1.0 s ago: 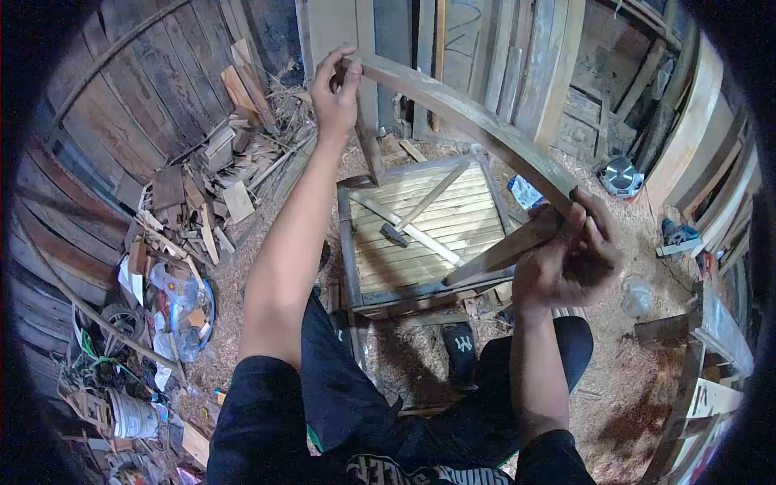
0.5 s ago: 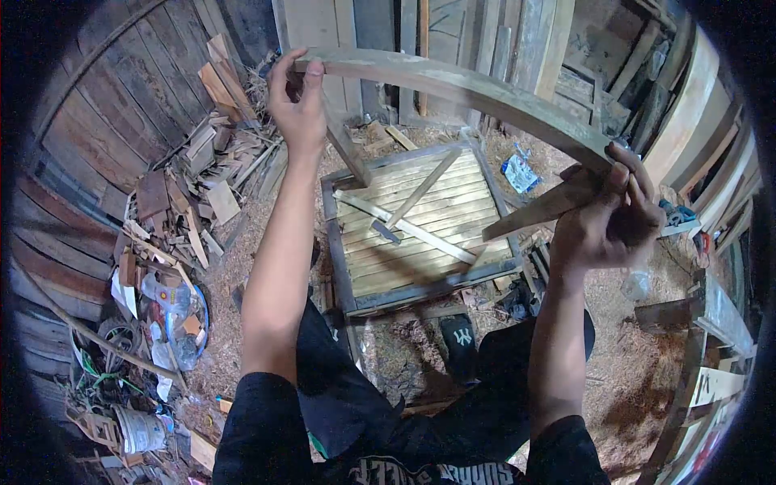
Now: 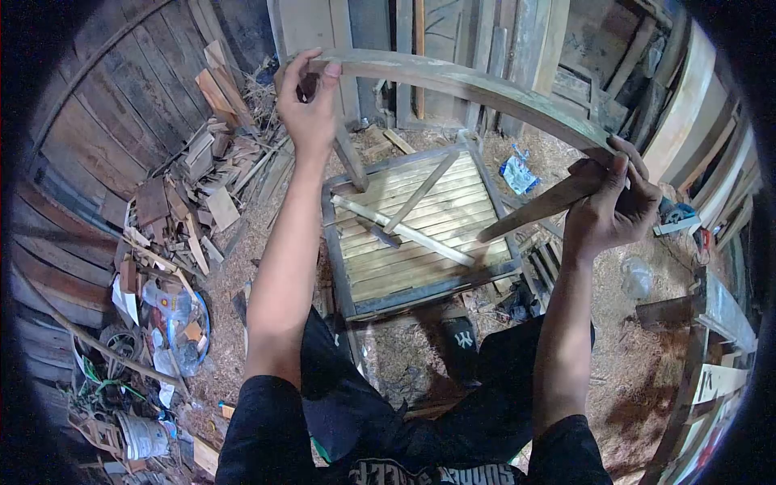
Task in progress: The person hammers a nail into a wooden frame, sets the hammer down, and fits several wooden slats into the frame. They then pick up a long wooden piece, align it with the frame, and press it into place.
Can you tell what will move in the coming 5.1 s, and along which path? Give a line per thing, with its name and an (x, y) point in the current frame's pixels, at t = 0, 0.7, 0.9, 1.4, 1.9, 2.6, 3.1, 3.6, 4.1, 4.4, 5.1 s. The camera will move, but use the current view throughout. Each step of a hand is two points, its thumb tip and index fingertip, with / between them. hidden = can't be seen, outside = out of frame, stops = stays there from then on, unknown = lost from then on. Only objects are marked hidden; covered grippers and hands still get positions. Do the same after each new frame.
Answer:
long wooden rail with side leg: (467, 84) (521, 83) (520, 82) (518, 76) (506, 83) (505, 86) (505, 86) (497, 83) (486, 80) (481, 80) (477, 80)
brown wooden post: (536, 210) (567, 198) (574, 197) (569, 200) (554, 200) (547, 197) (552, 195) (547, 192) (542, 190) (538, 193) (536, 192)
left hand: (334, 66)/(317, 52) (488, 80)/(486, 55) (493, 83)/(489, 56) (495, 84)/(512, 57) (485, 87)/(501, 60) (491, 94)/(500, 65) (481, 101)/(506, 69) (467, 100)/(491, 61) (464, 95)/(485, 58) stops
right hand: (621, 157)/(625, 168) (616, 134)/(626, 147) (611, 133)/(622, 143) (609, 120)/(619, 132) (610, 117)/(604, 122) (607, 119)/(598, 121) (616, 116)/(605, 116) (604, 101)/(593, 107) (594, 105)/(581, 106) (592, 113)/(582, 116) (578, 117)/(574, 124)

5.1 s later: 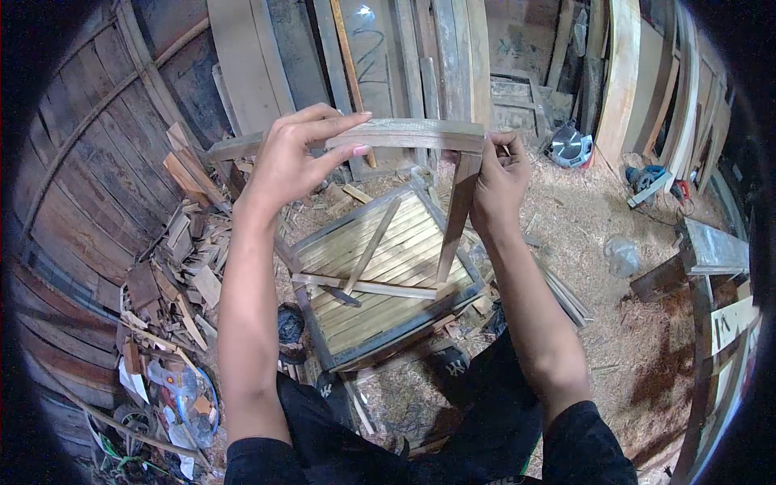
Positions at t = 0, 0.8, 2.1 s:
long wooden rail with side leg: (369, 133) (370, 133) (332, 134)
left hand: (358, 152)/(366, 114) (358, 152)/(367, 114) (432, 155)/(455, 122)
right hand: (480, 130)/(479, 138) (482, 147)/(463, 157) (448, 176)/(447, 155)

